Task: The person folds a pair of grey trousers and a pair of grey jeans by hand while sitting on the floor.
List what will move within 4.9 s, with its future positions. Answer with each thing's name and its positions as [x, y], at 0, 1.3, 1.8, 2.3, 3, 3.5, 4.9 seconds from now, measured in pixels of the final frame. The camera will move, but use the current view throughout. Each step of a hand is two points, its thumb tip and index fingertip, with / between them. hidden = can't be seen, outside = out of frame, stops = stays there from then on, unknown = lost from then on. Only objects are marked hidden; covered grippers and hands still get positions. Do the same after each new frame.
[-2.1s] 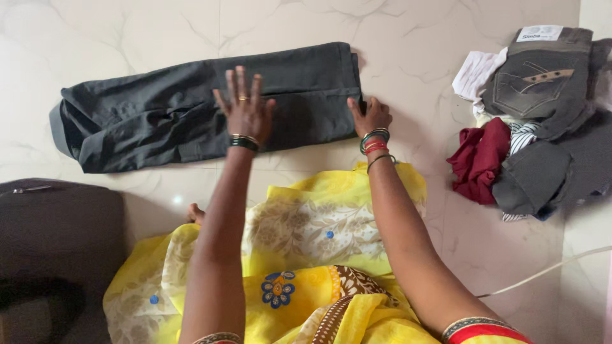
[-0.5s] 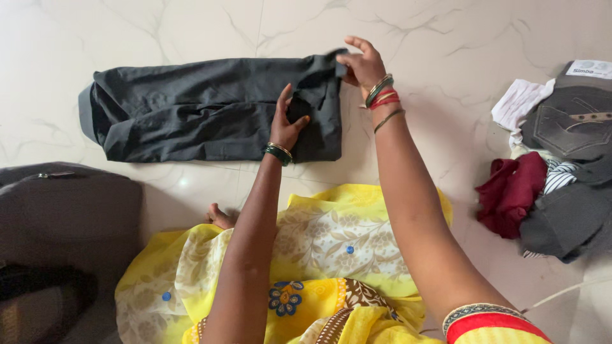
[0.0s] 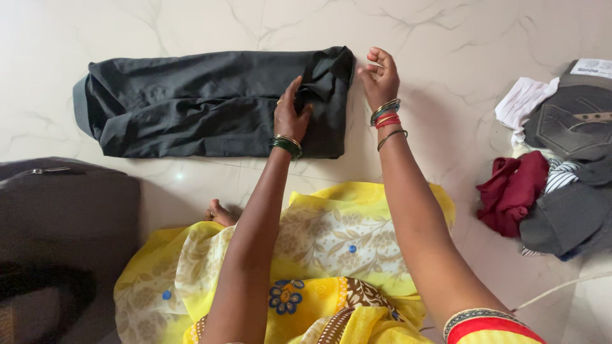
left hand: [309, 109]/[297, 78] [282, 42]/[280, 38] [317, 65]/[304, 67] [295, 74]/[287, 63] [288, 68]/[284, 64] [319, 101]/[303, 76] [302, 50]/[292, 48]
right hand: [363, 64]/[371, 48] [334, 91]/[339, 71] [349, 60]/[352, 47] [358, 58]/[355, 46] [338, 106]/[343, 94] [333, 89]/[335, 75] [322, 100]/[322, 95]

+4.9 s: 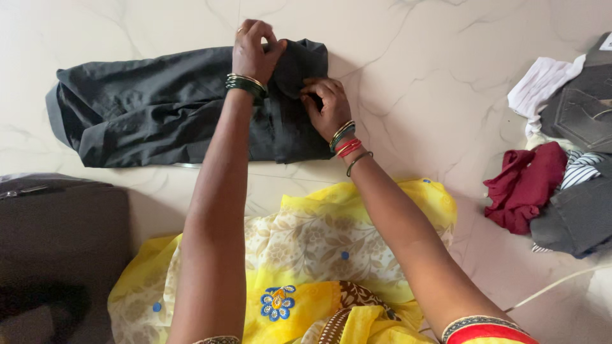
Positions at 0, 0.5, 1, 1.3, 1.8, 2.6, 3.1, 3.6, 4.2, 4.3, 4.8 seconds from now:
dark grey trousers: [193, 107] [196, 103] [201, 101] [208, 98] [205, 112] [230, 127] [235, 126] [234, 122] [230, 125] [232, 124] [198, 136]
left hand: [281, 44]/[270, 43] [277, 60]/[272, 48] [278, 41]/[269, 22] [315, 98]/[312, 68] [305, 102]/[297, 72] [282, 122]/[265, 96] [196, 133]/[168, 108] [188, 129]/[164, 107] [329, 121]/[308, 90] [327, 119]/[308, 90] [199, 98]/[211, 87]
right hand: [306, 98]/[305, 93] [312, 40]/[306, 30] [335, 43]/[340, 23] [323, 96]/[341, 67] [294, 120]/[312, 82] [293, 115]/[298, 79] [297, 111]/[303, 77] [301, 107]/[307, 78] [348, 112]/[364, 94] [347, 114]/[355, 95] [245, 142]/[250, 110]

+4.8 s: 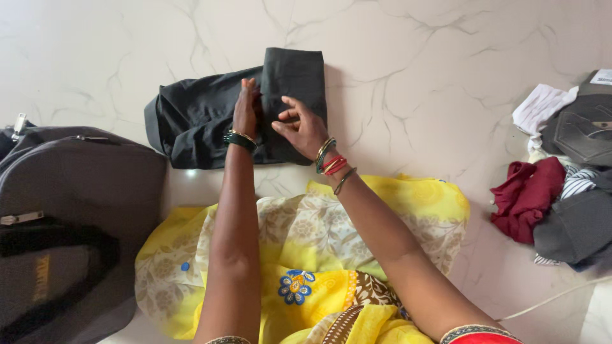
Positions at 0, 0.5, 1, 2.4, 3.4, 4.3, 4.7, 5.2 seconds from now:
dark grey trousers: [239, 115] [236, 120] [237, 121] [237, 123] [233, 122] [264, 127] [263, 128] [292, 127]
left hand: [245, 82]/[255, 77] [289, 109]/[273, 84] [278, 111]/[268, 87] [246, 130]/[236, 104] [270, 109]/[254, 84] [266, 128]/[252, 104] [205, 142]/[174, 142] [309, 126]/[288, 109]
right hand: [282, 124]/[291, 97] [299, 132]/[303, 103] [273, 115]/[278, 89] [253, 139]/[253, 112] [277, 106]/[287, 79] [292, 135]/[304, 103] [255, 153]/[262, 121] [333, 112]/[310, 106]

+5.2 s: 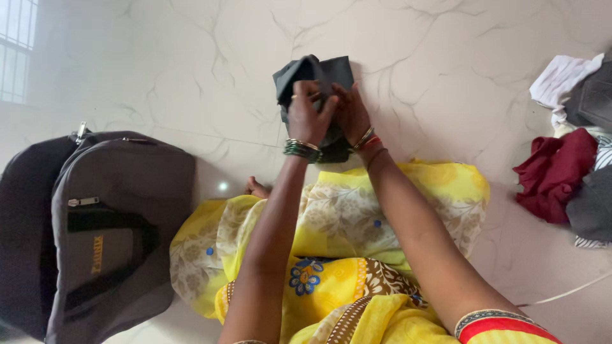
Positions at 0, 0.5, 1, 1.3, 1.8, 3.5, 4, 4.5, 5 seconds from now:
dark grey trousers: [316, 107] [325, 112] [325, 110] [324, 112] [328, 113] [39, 163] [154, 190] [165, 196] hidden
left hand: [331, 101]/[311, 87] [319, 107]/[308, 87] [325, 117]/[307, 90] [303, 106]/[281, 92] [311, 95]/[292, 78] [9, 174]/outside [153, 196]/[151, 188] [136, 189]/[136, 185] [132, 211]/[126, 210]
right hand: [353, 89]/[331, 88] [346, 109]/[360, 89] [319, 109]/[334, 76] [321, 104]/[332, 77] [325, 101]/[330, 75] [27, 130]/[17, 107] [100, 172]/[100, 167] [142, 161]/[142, 158] [105, 171]/[108, 168]

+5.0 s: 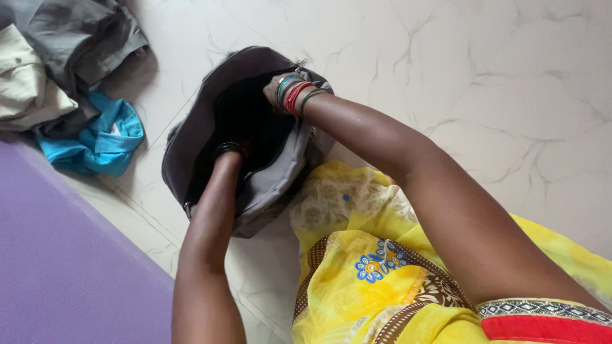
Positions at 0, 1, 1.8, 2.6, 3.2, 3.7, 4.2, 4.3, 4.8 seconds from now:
faded grey jeans: outside outside outside [601, 322] [520, 328] outside outside outside outside
left hand: [253, 139]/[247, 135] [583, 263]/outside outside [522, 337]/[525, 314] [436, 229]/[435, 210] [468, 106]/[470, 79] outside outside outside
right hand: [272, 95]/[273, 93] outside outside [552, 208]/[533, 200] [460, 250]/[441, 228] outside outside outside outside

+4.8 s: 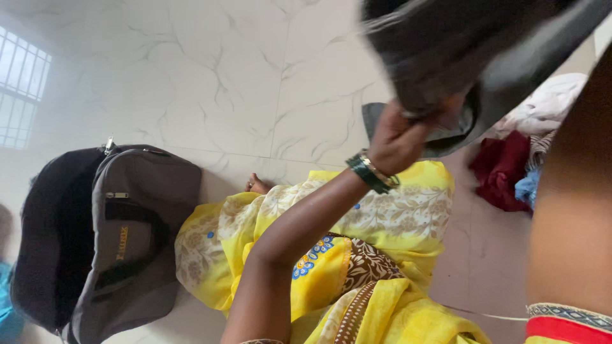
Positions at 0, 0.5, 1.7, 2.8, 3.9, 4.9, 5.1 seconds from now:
faded grey jeans: [469, 62] [317, 93] [318, 108] [322, 110] [313, 99] stops
left hand: [431, 114]/[437, 97] [255, 152]/[230, 152] [247, 173]/[234, 172] [244, 166]/[213, 160] [249, 134]/[219, 125] [297, 144]/[290, 124] [292, 143]/[279, 123]
right hand: [377, 21]/[381, 12] [319, 80]/[318, 62] [426, 32]/[434, 9] [451, 108]/[463, 96] [436, 117]/[463, 107] [383, 121]/[410, 101] [342, 140]/[363, 115]

